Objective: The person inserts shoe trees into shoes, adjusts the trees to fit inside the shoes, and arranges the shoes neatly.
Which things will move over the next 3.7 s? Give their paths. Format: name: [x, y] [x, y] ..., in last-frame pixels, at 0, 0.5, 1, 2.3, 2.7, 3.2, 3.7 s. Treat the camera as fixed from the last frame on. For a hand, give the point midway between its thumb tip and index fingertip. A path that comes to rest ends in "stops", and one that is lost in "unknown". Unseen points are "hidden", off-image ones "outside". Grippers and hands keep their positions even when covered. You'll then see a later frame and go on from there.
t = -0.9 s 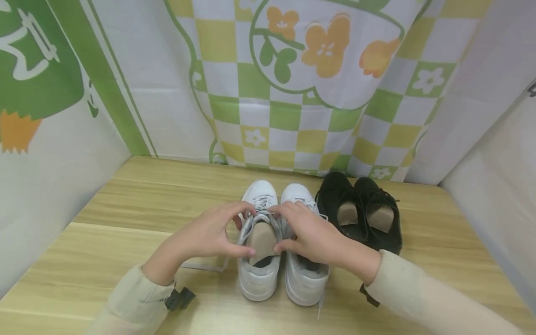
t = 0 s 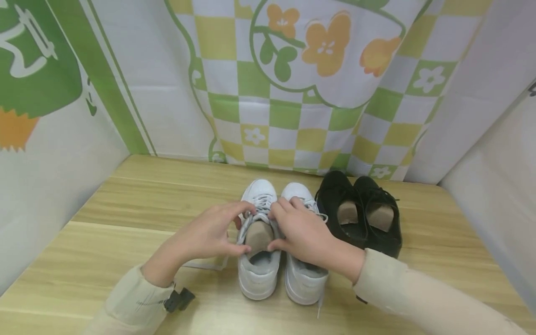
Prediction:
right hand: [263, 233] [264, 233] [261, 228] [261, 226] [267, 224] [311, 238] [308, 248]

